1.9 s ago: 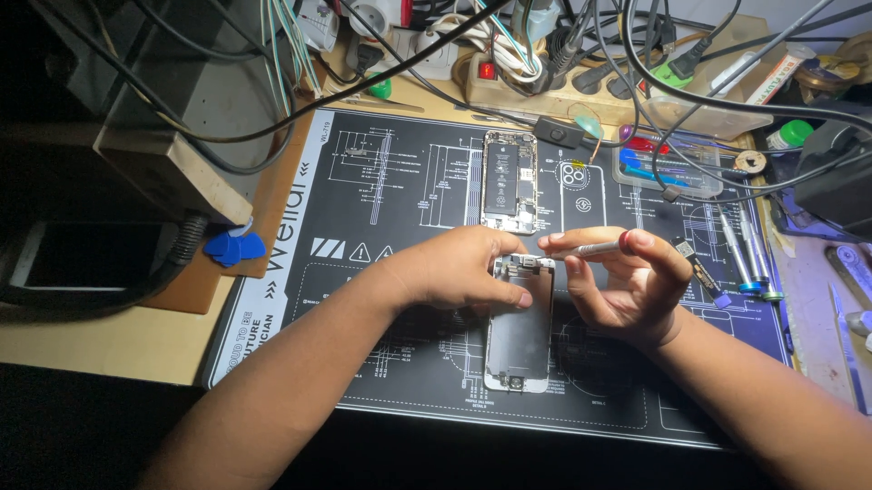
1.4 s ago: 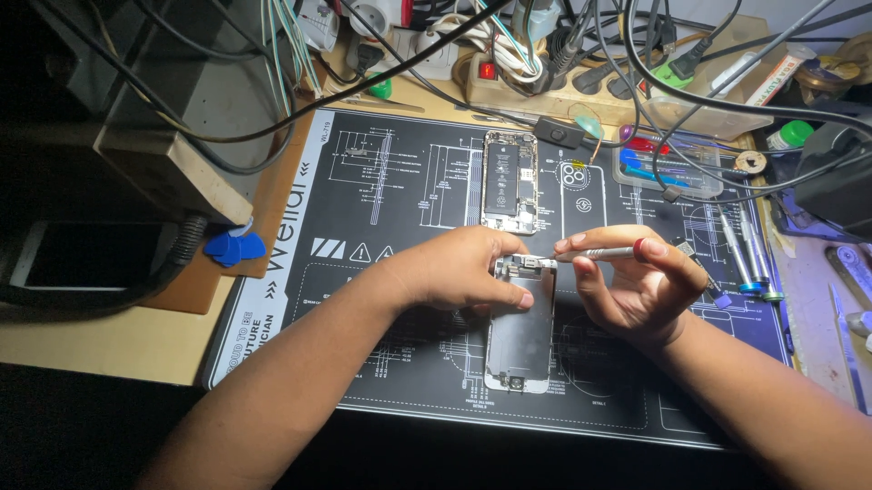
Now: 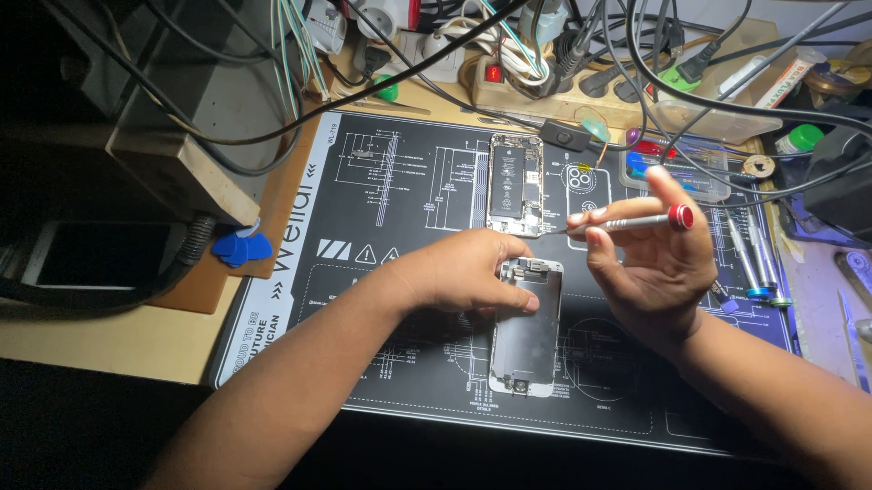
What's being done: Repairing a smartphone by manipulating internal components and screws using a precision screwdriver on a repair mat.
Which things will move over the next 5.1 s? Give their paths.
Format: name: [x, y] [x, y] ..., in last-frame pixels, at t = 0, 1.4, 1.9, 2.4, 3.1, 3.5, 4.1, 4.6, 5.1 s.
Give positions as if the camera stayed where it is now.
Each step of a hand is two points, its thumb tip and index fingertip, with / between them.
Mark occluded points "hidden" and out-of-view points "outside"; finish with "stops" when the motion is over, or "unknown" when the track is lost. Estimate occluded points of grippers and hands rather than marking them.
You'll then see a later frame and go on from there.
silver precision screwdriver with red cap: [632, 223] [519, 157] [510, 182] [526, 173] [605, 256] [595, 251] [576, 259] stops
right hand: [593, 237]/[653, 175] [495, 157]/[500, 156] [481, 176]/[491, 175] [498, 170]/[500, 171] [558, 265]/[646, 259] [557, 267]/[637, 235] [537, 275]/[601, 245] [552, 280]/[608, 254] [563, 275]/[612, 250]

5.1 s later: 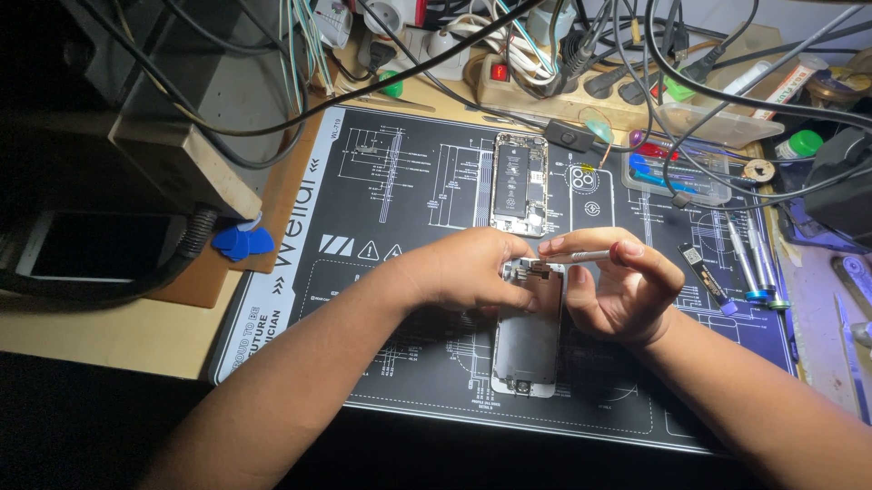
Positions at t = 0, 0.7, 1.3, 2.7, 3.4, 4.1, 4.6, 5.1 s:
silver precision screwdriver with red cap: [583, 257] [582, 256] [600, 247] [516, 154] [515, 161] [503, 195] [511, 188] [585, 167]
right hand: [569, 274]/[620, 249] [558, 273]/[629, 246] [578, 262]/[647, 235] [516, 162]/[514, 151] [508, 168]/[503, 157] [490, 190]/[477, 178] [498, 182]/[479, 166] [584, 182]/[574, 148]

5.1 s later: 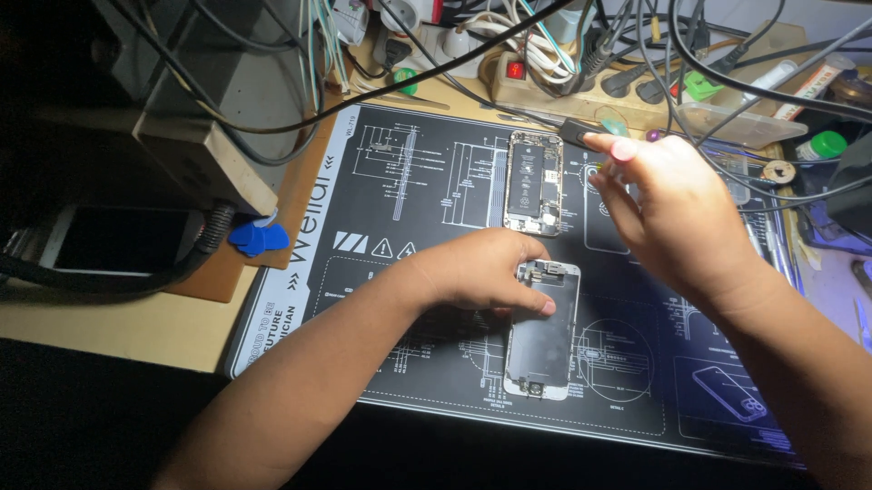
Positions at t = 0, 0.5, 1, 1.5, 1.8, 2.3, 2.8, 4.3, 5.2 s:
silver precision screwdriver with red cap: [613, 166] [675, 260] [709, 270] stops
small metal bracket: [552, 278] [552, 278] [552, 278] [552, 278] [552, 278] hidden hidden [571, 267] [575, 263]
left hand: [552, 313]/[546, 288] [552, 313]/[545, 290] [556, 309]/[550, 290] [563, 281]/[569, 239] [566, 289]/[555, 252] [554, 250]/[534, 264] [548, 261]/[543, 251] [554, 265]/[562, 260] [563, 259]/[566, 256]
right hand: [601, 180]/[591, 146] [675, 283]/[689, 278] [615, 303]/[611, 287] [557, 307]/[538, 295] [554, 309]/[542, 301] [557, 307]/[544, 302] [554, 307]/[540, 301] [585, 278]/[584, 238] [579, 275]/[581, 257]

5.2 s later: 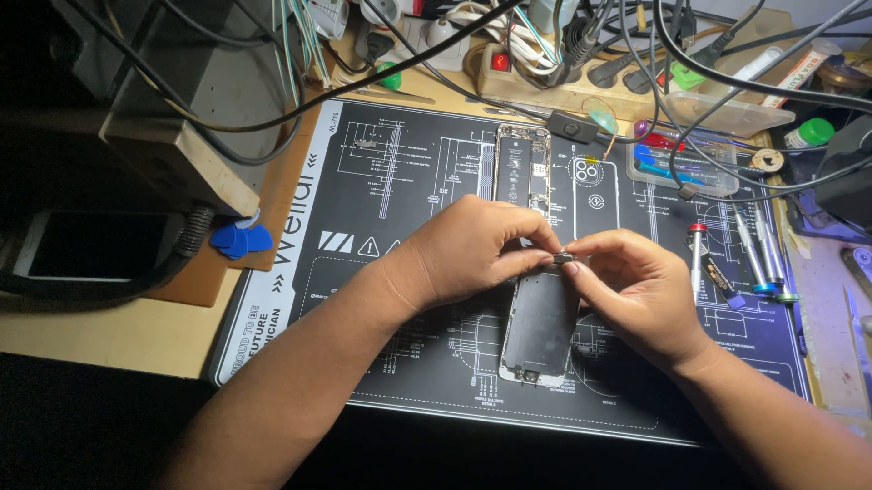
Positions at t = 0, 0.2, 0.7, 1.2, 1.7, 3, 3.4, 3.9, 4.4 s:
small metal bracket: [563, 259] [563, 257] [589, 215] [474, 134] stops
left hand: [550, 255]/[553, 252] [547, 257]/[553, 255] [541, 264]/[549, 258] [541, 259]/[541, 258] [541, 263]/[543, 262] [542, 264]/[542, 263] [542, 268]/[548, 262] [536, 257]/[548, 258] [532, 256]/[549, 249]
right hand: [568, 270]/[569, 252] [568, 265]/[567, 253] [594, 224]/[594, 216] [491, 136]/[481, 128] [487, 137]/[481, 132] [534, 136]/[523, 135] [593, 270]/[572, 273] [562, 289]/[551, 283] [570, 281]/[554, 274]

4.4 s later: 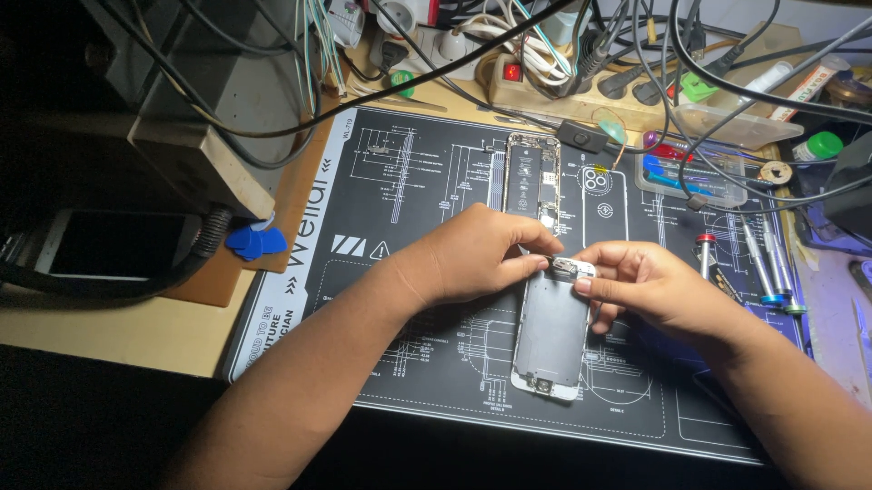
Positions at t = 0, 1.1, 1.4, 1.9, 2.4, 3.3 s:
white phone display assembly: [552, 328] [561, 247] [568, 241] [558, 197] [548, 211] [544, 283]
left hand: [542, 264]/[559, 257] [543, 252]/[530, 213] [550, 244]/[550, 201] [541, 211]/[517, 182] [532, 225]/[509, 196] [540, 313]/[532, 255]
right hand: [578, 289]/[563, 282] [591, 283]/[580, 230] [662, 211]/[598, 203] [639, 224]/[623, 213] [628, 235]/[605, 224] [657, 332]/[601, 311]

